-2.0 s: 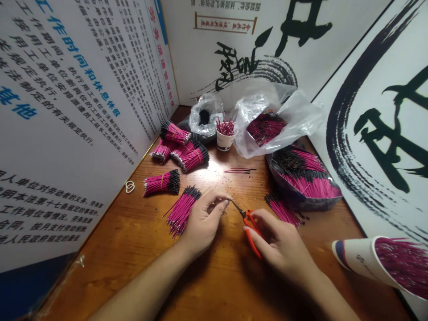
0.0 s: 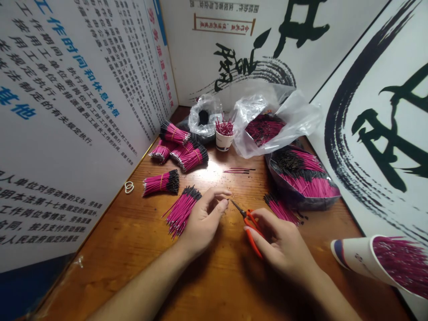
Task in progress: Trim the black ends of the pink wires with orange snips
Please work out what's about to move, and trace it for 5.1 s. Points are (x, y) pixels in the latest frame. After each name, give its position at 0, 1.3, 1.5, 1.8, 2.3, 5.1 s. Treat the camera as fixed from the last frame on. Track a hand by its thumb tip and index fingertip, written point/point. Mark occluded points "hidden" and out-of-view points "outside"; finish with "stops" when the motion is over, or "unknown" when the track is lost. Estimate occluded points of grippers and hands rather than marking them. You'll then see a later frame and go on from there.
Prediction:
pink wire with black end: (221, 200) (221, 201) (221, 202) (222, 201) (222, 201) (210, 198)
left hand: (226, 201)/(231, 196) (228, 201)/(228, 204) (227, 202)/(228, 205) (228, 202)/(230, 204) (228, 201)/(229, 202) (216, 202)/(212, 210)

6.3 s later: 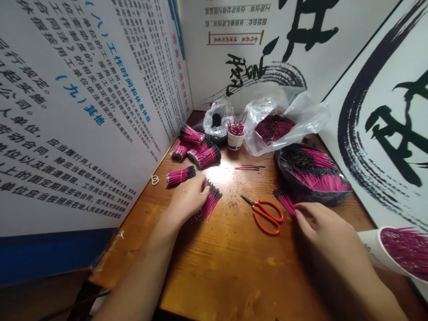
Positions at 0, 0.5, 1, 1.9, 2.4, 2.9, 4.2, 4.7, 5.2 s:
pink wire with black end: hidden hidden (283, 208) (285, 204) (287, 205) (250, 206) (235, 190) stops
left hand: (207, 186)/(205, 191) (214, 184)/(213, 189) (222, 187)/(221, 194) (223, 190)/(222, 197) (230, 193)/(229, 201) (248, 199)/(247, 202) (238, 190)/(240, 193) stops
right hand: (297, 211)/(295, 210) (296, 215)/(298, 218) (290, 214)/(291, 216) (291, 213)/(291, 215) (291, 212)/(293, 216) (255, 212)/(256, 219) (262, 214)/(261, 204) (260, 216)/(258, 207) (261, 217)/(259, 210)

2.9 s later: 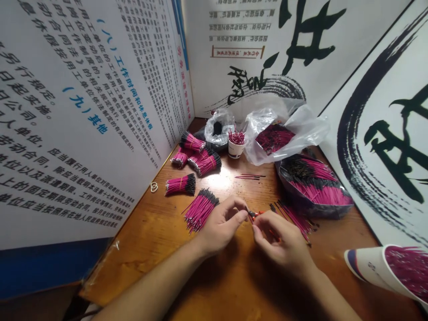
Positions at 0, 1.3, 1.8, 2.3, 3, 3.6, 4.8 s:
orange-handled snips: (262, 220) (260, 224) (260, 227) (260, 229) (259, 228) (260, 228) (263, 227)
pink wire with black end: (251, 218) (235, 201) stops
left hand: (248, 212)/(248, 214) (238, 201)/(240, 205) stops
right hand: (256, 225)/(256, 233) (263, 227)/(261, 217) (260, 229)/(259, 219) (262, 230)/(259, 222) (260, 230)/(258, 223) (261, 230)/(258, 223) (264, 229)/(262, 221)

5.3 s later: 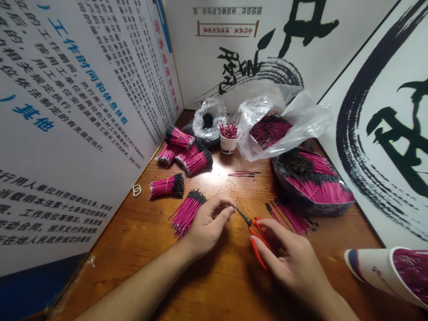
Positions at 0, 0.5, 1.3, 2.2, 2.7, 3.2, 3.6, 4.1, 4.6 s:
orange-handled snips: (255, 233) (256, 233) (256, 233) (276, 217) (276, 216) (272, 222) (260, 221) (265, 225) (261, 231)
pink wire with black end: (227, 208) (228, 207) (227, 207) (217, 202) (196, 194) hidden hidden hidden hidden
pink wire with black end: hidden hidden hidden hidden hidden (269, 212) (250, 221) (234, 206) (236, 207)
left hand: (233, 207)/(235, 211) (233, 207)/(234, 210) (233, 208)/(234, 211) (218, 204)/(216, 211) (197, 194)/(194, 197) (242, 221)/(243, 224) (250, 207)/(249, 210) (236, 205)/(240, 213) (239, 208)/(244, 216)
right hand: (255, 238)/(254, 230) (256, 238)/(255, 231) (257, 239)/(254, 232) (279, 224)/(280, 221) (280, 223)/(281, 221) (267, 226)/(269, 220) (252, 222)/(252, 219) (263, 231)/(262, 222) (261, 236)/(260, 230)

